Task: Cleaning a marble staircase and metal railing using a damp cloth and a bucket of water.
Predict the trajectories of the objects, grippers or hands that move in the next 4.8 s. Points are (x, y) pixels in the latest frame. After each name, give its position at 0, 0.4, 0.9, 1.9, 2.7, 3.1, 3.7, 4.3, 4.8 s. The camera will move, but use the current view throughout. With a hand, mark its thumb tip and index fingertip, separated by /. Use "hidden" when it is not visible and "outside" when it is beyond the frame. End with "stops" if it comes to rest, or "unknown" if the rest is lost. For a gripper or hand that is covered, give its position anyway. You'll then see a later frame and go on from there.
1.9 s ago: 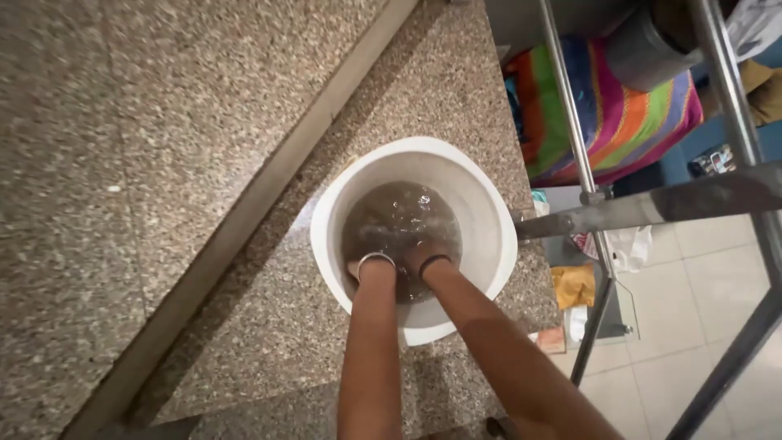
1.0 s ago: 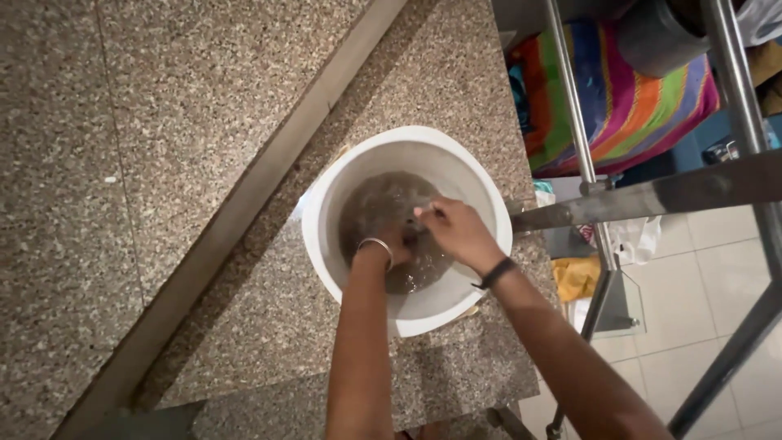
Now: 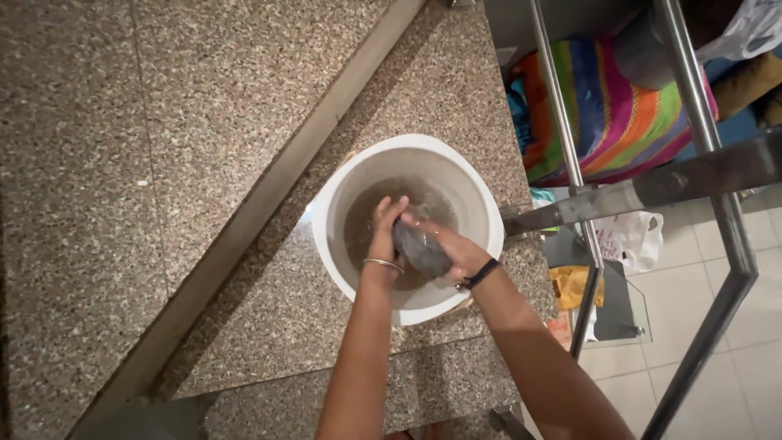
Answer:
gray cleaning cloth: (419, 246) (419, 222) (416, 234) (416, 223) (426, 239) (424, 243) (420, 240) (387, 235) (262, 268)
left hand: (405, 201)/(397, 200) (417, 198)/(408, 196) (390, 208)/(387, 219) (400, 201)/(384, 193) (417, 244)/(418, 226) (424, 254)/(425, 240) (427, 254)/(422, 234) (371, 274)/(357, 239) (206, 280)/(203, 292)
right hand: (423, 213)/(406, 228) (448, 199)/(423, 222) (434, 201)/(426, 209) (417, 250)/(429, 240) (440, 250)/(434, 222) (438, 234)/(435, 223) (442, 242)/(434, 212) (403, 224)/(402, 219) (329, 248)/(330, 212)

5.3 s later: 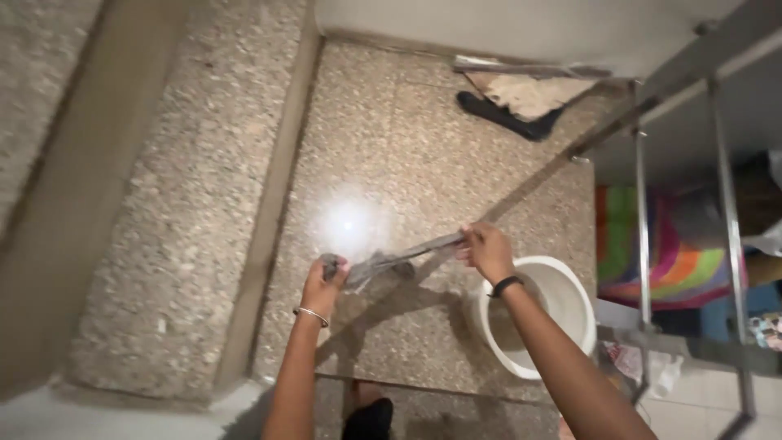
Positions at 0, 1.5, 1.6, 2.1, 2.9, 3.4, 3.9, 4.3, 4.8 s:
gray cleaning cloth: (391, 262) (327, 191) (333, 188) (338, 135) (328, 82) (320, 77) (327, 175) (313, 277) (350, 259)
left hand: (339, 269)/(335, 254) (323, 209)/(310, 184) (327, 196)/(314, 171) (340, 146)/(317, 123) (325, 100)/(320, 84) (318, 95)/(313, 80) (322, 213)/(313, 198) (319, 317)/(297, 304) (371, 287)/(359, 263)
right hand: (465, 228)/(458, 232) (339, 212)/(346, 186) (345, 199)/(356, 171) (341, 149)/(362, 114) (333, 88)/(361, 61) (324, 101)/(326, 84) (325, 213)/(330, 195) (328, 313)/(323, 290) (384, 270)/(381, 246)

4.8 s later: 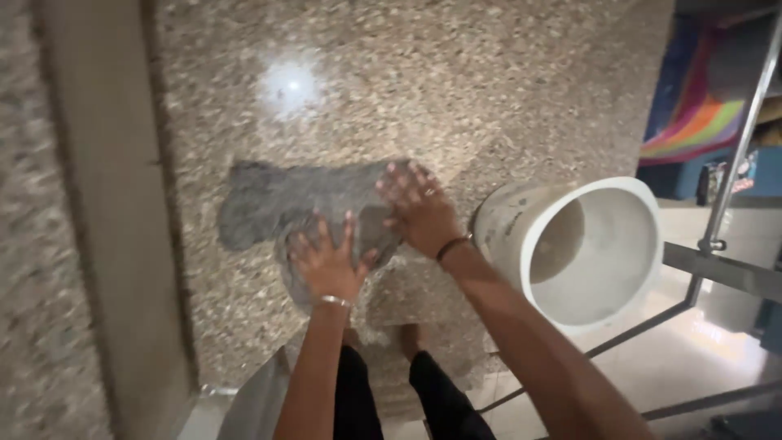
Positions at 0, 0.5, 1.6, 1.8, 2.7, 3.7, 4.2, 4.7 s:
gray cleaning cloth: (330, 214) (381, 75) outside outside (374, 81) (541, 48) (546, 48) (518, 59)
left hand: (371, 254)/(345, 217) (393, 114)/(389, 67) (379, 25)/outside (378, 17)/outside (377, 167)/(376, 128) (538, 99)/(547, 19) (552, 79)/(559, 15) (499, 138)/(512, 84)
right hand: (388, 227)/(379, 188) (410, 82)/(432, 27) outside outside (391, 158)/(392, 113) (564, 52)/(601, 16) (564, 43)/(606, 5) (500, 120)/(528, 85)

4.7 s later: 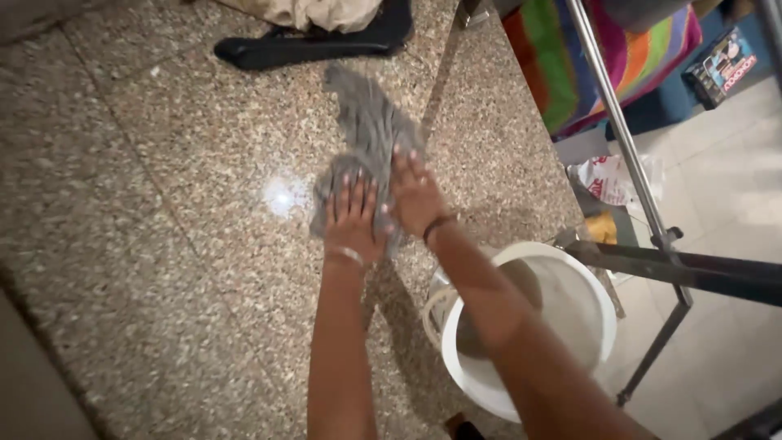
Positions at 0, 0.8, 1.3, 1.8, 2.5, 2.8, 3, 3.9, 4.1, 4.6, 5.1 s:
gray cleaning cloth: (369, 153) (374, 188) (388, 209) (398, 135) (433, 75) (401, 113) (356, 175) (380, 165) (402, 118) (448, 23) (432, 31)
black hanger with beige garment: (328, 28) (328, 28) (328, 28) (357, 17) (349, 57) (344, 51) (345, 38) (324, 46) stops
left hand: (392, 230)/(374, 180) (382, 253)/(367, 193) (368, 138)/(377, 76) (340, 81)/(341, 22) (327, 114)/(316, 69) (322, 103)/(313, 62) (323, 100)/(317, 54) (423, 190)/(401, 153) (436, 143)/(420, 101) (436, 70)/(446, 19) (449, 68)/(450, 35)
right hand: (389, 207)/(396, 164) (387, 197)/(392, 152) (362, 273)/(390, 203) (390, 135)/(411, 77) (413, 69)/(431, 24) (372, 140)/(380, 110) (360, 224)/(349, 191) (431, 170)/(409, 157) (440, 118)/(425, 98) (466, 16)/outside (451, 34)/outside

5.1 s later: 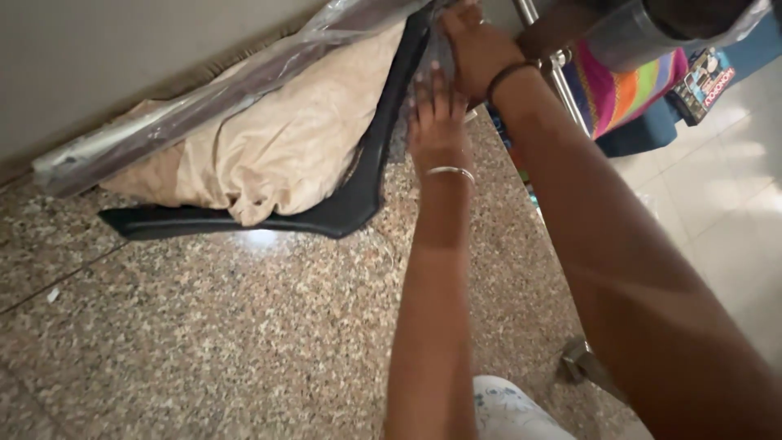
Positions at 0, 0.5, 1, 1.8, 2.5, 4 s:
gray cleaning cloth: (430, 76) (367, 213) (309, 424) outside outside outside
left hand: (457, 126)/(457, 84) (396, 262)/(392, 225) outside outside outside outside/(528, 419)
right hand: (456, 77)/(450, 19) (400, 222)/(373, 190) (343, 432)/(312, 422) outside outside outside

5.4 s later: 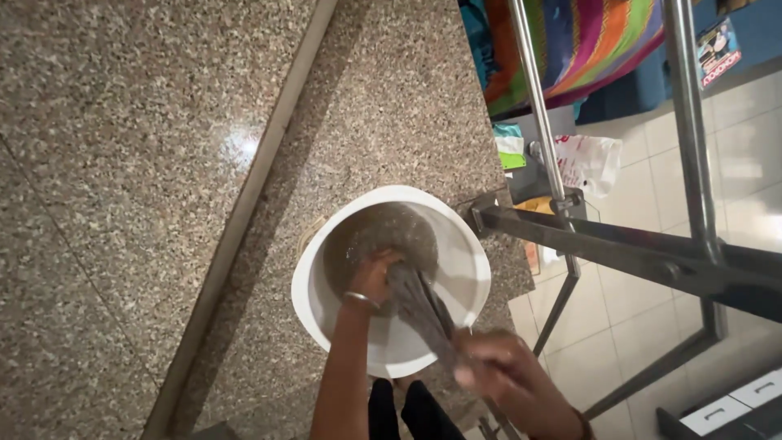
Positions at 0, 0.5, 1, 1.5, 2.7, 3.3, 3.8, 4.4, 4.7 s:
gray cleaning cloth: (422, 306) (400, 278) (399, 289) (400, 283) (409, 288) (417, 294) (417, 288) (271, 316) (231, 289)
left hand: (392, 277)/(406, 255) (387, 290)/(387, 265) (385, 256)/(377, 249) (395, 243)/(371, 235) (394, 301)/(402, 285) (413, 322)/(412, 317) (423, 310)/(417, 299) (283, 326)/(254, 309) (235, 306)/(213, 295)
right hand: (454, 366)/(457, 375) (409, 233)/(400, 239) (412, 264)/(390, 272) (391, 301)/(387, 294) (408, 307)/(417, 305) (428, 287)/(429, 277) (429, 282)/(427, 272) (276, 338)/(274, 292) (251, 291)/(258, 272)

